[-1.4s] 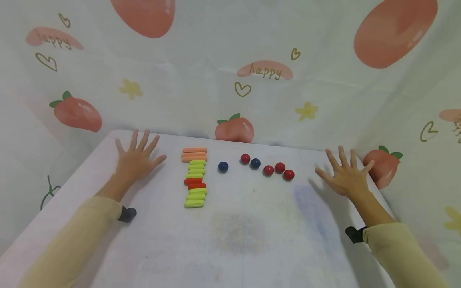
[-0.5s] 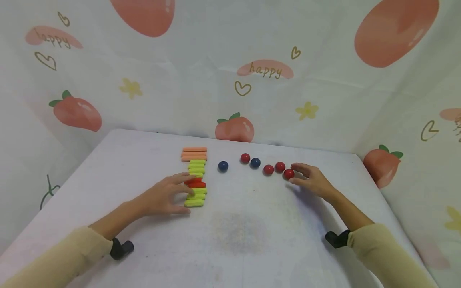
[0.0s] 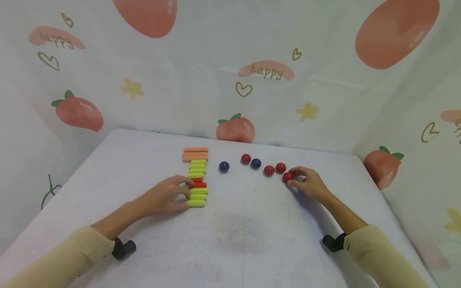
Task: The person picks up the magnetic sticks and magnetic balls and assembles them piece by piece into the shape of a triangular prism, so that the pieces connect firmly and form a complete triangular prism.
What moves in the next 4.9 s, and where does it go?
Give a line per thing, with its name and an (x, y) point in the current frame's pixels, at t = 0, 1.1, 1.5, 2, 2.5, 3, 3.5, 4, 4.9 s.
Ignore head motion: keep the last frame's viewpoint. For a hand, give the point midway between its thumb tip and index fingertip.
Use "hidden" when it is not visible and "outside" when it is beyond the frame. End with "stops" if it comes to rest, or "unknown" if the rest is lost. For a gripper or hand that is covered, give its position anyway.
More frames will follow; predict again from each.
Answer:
red magnetic ball: (288, 178) (269, 197) (266, 198) (266, 197) (266, 197) (266, 197) (267, 199) (270, 205) (268, 207)
yellow magnetic stick: (196, 203) (246, 194) (252, 195) (252, 195) (252, 194) (253, 194) (253, 194) (259, 195) (259, 196)
blue magnetic ball: (224, 166) (224, 166) (224, 166) (224, 166) (229, 176) (239, 189) (240, 189) (249, 186) (251, 184)
yellow magnetic stick: (198, 197) (198, 197) (198, 197) (198, 197) (198, 197) (198, 197) (198, 197) (198, 197) (239, 207)
left hand: (186, 207) (240, 196) (243, 195) (226, 167) (228, 177) (239, 192) (232, 188) (196, 201) (233, 208)
right hand: (288, 178) (268, 198) (264, 200) (265, 200) (264, 200) (264, 200) (265, 201) (268, 208) (266, 210)

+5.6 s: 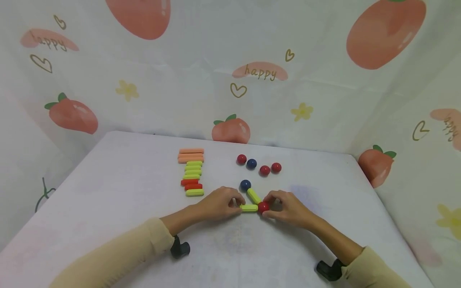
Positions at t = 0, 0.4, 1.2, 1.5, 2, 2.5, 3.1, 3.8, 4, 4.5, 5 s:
yellow magnetic stick: (194, 193) (197, 193) (202, 194) (220, 192) (239, 188) stops
red magnetic ball: (241, 159) (241, 159) (241, 159) (241, 159) (241, 159) (241, 159) (241, 159) (231, 180) (225, 194) (230, 201) (232, 203)
left hand: (241, 209) (213, 196) (197, 198) (216, 195) (237, 189) (235, 168) (243, 157) (229, 181) (224, 196) (229, 203) (230, 205)
right hand: (260, 211) (261, 211) (261, 211) (261, 212) (262, 212) (262, 211) (262, 211) (262, 212) (262, 212) (262, 212) (254, 197)

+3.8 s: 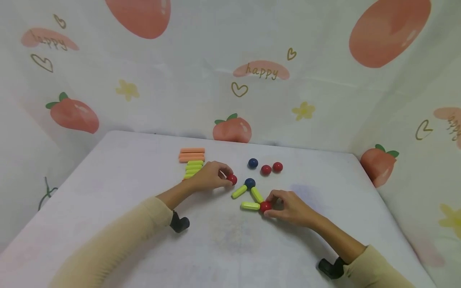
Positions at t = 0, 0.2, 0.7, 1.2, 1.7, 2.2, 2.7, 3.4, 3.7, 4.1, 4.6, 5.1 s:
red magnetic ball: (232, 180) (226, 194) (231, 201) stops
red magnetic stick: (196, 187) (196, 187) (196, 187) (196, 187) (196, 187) (196, 187) (196, 187) (198, 187) (201, 188) (235, 178) (254, 175) (254, 176)
left hand: (230, 181) (225, 196) (230, 203) (232, 204) (231, 205) (232, 204) (229, 202) (196, 189) (201, 190) (234, 179) (252, 176) (202, 173)
right hand: (263, 212) (264, 212) (263, 211) (256, 197) (245, 185) (249, 184) (251, 185) (257, 205) stops

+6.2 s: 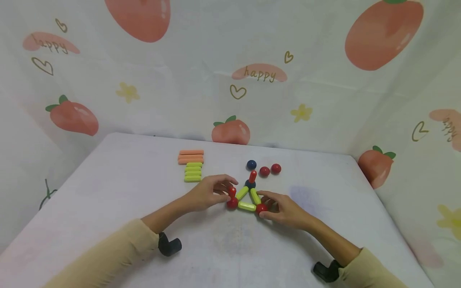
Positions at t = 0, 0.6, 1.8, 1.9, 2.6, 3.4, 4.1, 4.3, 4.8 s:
red magnetic ball: (276, 169) (275, 169) (251, 169) stops
red magnetic ball: (264, 171) (264, 171) (264, 171) (264, 171) (265, 170) (238, 185) (235, 191) stops
left hand: (232, 192) (232, 205) (231, 204) (231, 204) (232, 204) (232, 204) (232, 202) (226, 192) (184, 156)
right hand: (256, 206) (275, 171) (253, 170) (256, 168) (262, 171) (236, 187) (251, 198) (252, 202) (252, 204)

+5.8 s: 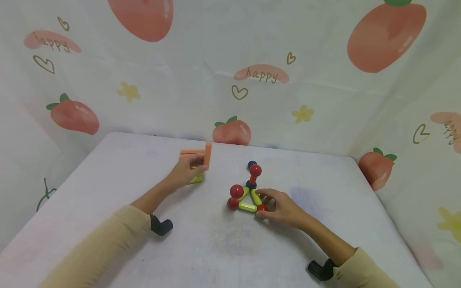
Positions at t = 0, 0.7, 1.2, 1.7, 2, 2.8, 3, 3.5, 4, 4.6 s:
long orange magnetic stick: (207, 155) (244, 179) (249, 182) (249, 181) (249, 182) (243, 184) stops
yellow magnetic stick: (196, 180) (196, 180) (196, 180) (196, 180) (196, 180) (196, 180) (196, 180) (198, 183) (230, 172) (245, 177)
left hand: (205, 164) (237, 191) (248, 185) (248, 184) (248, 185) (226, 170) (202, 168) (195, 182) (228, 168) (241, 173)

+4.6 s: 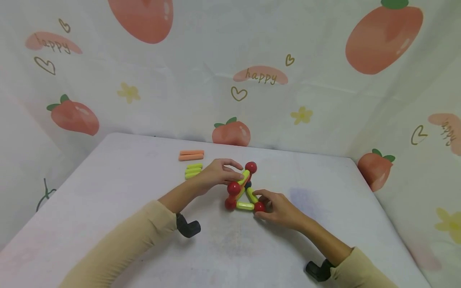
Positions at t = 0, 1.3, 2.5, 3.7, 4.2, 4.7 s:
red magnetic ball: (259, 208) (248, 209) stops
blue magnetic ball: (249, 185) (260, 187) stops
yellow magnetic stick: (245, 206) (240, 196) stops
yellow magnetic stick: (241, 194) (248, 186) stops
red magnetic ball: (230, 204) (234, 183) stops
red magnetic ball: (251, 167) (266, 171) stops
red magnetic ball: (233, 189) (237, 167) stops
long orange magnetic stick: (243, 187) (250, 178) stops
yellow magnetic stick: (243, 178) (252, 169) stops
yellow magnetic stick: (193, 175) (193, 175) (224, 186) (248, 200) stops
left hand: (240, 174) (233, 181) (222, 190) (235, 168) (249, 168) (245, 157)
right hand: (251, 207) (259, 187) stops

